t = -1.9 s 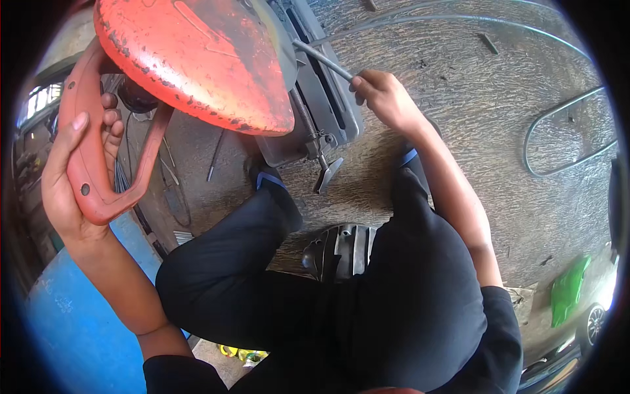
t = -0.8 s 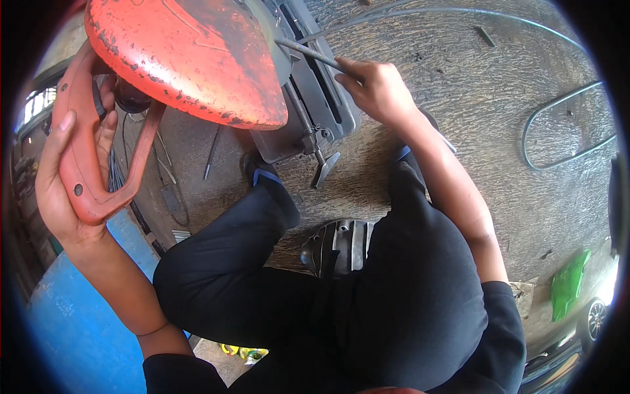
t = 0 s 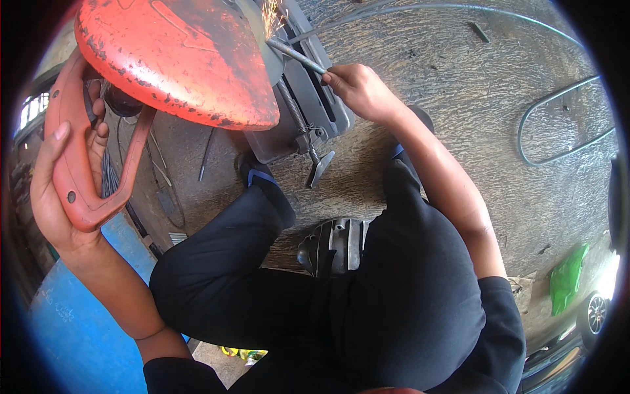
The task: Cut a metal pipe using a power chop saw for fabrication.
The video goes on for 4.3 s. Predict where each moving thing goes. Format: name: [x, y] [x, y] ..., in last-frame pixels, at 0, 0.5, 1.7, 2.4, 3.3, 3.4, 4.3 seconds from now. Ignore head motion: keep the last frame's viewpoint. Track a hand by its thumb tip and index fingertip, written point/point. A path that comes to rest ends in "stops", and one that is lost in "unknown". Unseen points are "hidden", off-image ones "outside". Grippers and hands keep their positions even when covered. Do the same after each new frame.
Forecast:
right hand: [326, 78]/[330, 83] [326, 80]/[332, 81] [328, 77]/[336, 82] [345, 72]/[339, 78] [328, 79]/[330, 75] stops

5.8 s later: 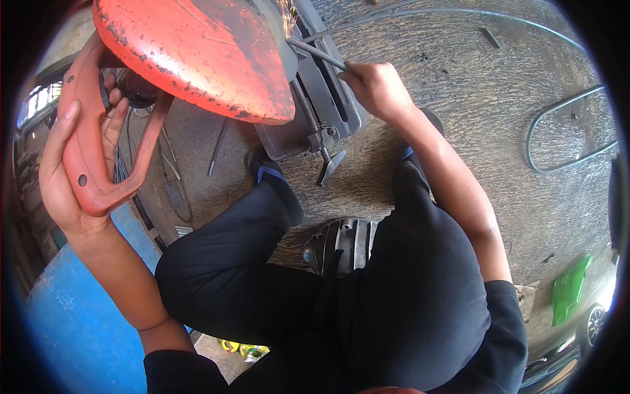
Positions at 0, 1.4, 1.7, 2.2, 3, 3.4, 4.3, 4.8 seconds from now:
short steel pipe: [368, 82] [373, 83] [366, 88] [381, 64] [367, 14] [366, 13] [378, 84] [369, 89]
right hand: [342, 76]/[346, 74] [355, 74]/[353, 75] [345, 79]/[348, 82] [360, 59]/[357, 59] [365, 22]/[359, 21] [365, 22]/[359, 22] [361, 79]/[363, 79] [353, 84]/[350, 78]

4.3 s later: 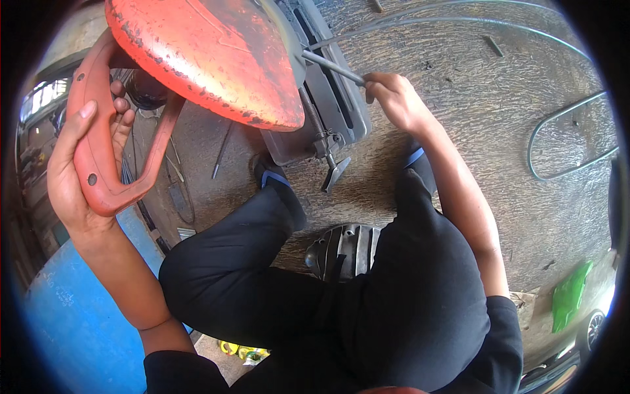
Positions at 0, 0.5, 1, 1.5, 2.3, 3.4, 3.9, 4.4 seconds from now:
short steel pipe: [382, 92] [374, 96] [371, 97] [366, 101] [369, 95] [366, 94] [395, 63] [365, 15]
right hand: [366, 87]/[367, 87] [358, 91]/[355, 85] [354, 97]/[349, 77] [357, 92]/[353, 99] [350, 92]/[348, 83] [346, 89]/[349, 92] [368, 59]/[365, 52] [367, 27]/[356, 23]

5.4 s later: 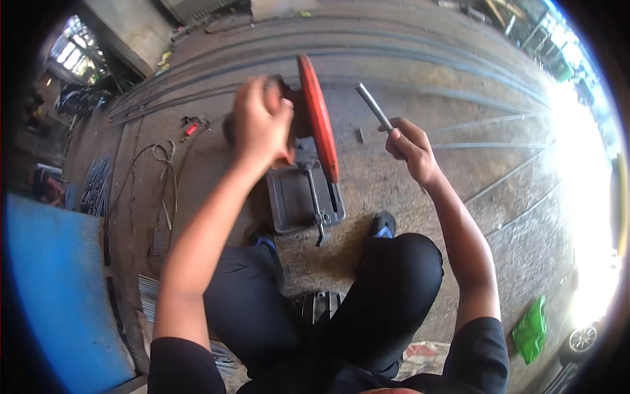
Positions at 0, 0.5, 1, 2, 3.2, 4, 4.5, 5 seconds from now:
short steel pipe: [394, 135] [275, 124] [231, 108] [211, 101] [185, 292] stops
left hand: [286, 103]/[266, 84] [296, 130]/[305, 103] [216, 96]/[230, 91] [203, 93]/[212, 92] [189, 285]/[184, 287] [197, 297]/[194, 297] stops
right hand: [392, 130]/[382, 135] [300, 90]/[303, 98] [254, 134]/[266, 122] [312, 66]/[298, 72] [204, 288]/[204, 285] [205, 299]/[206, 296] stops

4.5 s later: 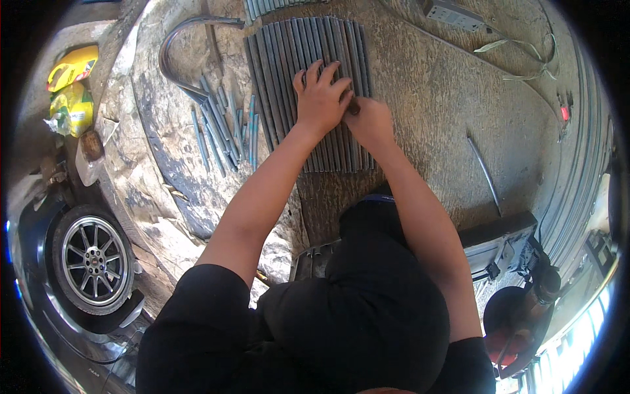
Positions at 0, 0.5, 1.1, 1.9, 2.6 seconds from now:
red chop saw: [512, 284] [512, 284] [512, 284] [503, 294] [512, 284]
short steel pipe: [366, 94] [368, 93] [376, 104] hidden hidden
left hand: [349, 93]/[348, 82] [349, 93]/[349, 81] [421, 130]/[435, 120] [499, 372]/[504, 374] [523, 364]/[528, 367]
right hand: [349, 110]/[353, 106] [351, 108]/[355, 104] [430, 121]/[431, 115] [427, 266]/[429, 258] [435, 267]/[430, 266]

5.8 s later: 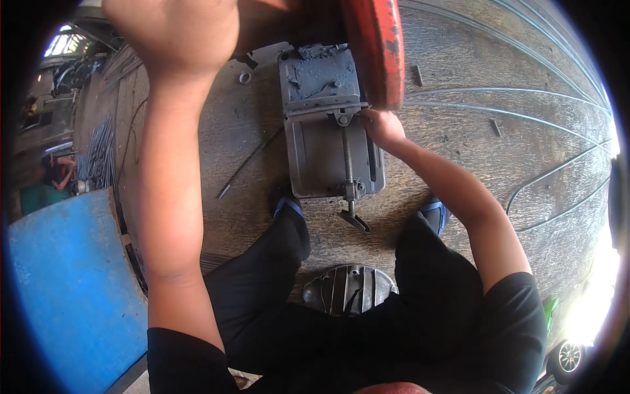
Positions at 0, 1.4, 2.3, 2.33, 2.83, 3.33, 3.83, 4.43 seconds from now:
short steel pipe with pale tip: [248, 161] [258, 148] [271, 130] [288, 119] [280, 123] [293, 117] stops
long steel pipe: [472, 107] [454, 103] [452, 103] [480, 106] [443, 104] stops
right hand: [362, 122]/[361, 116] [415, 97]/[412, 98] [452, 94]/[449, 96] [468, 95]/[466, 96] [425, 92]/[425, 93] [420, 94]/[420, 94] stops

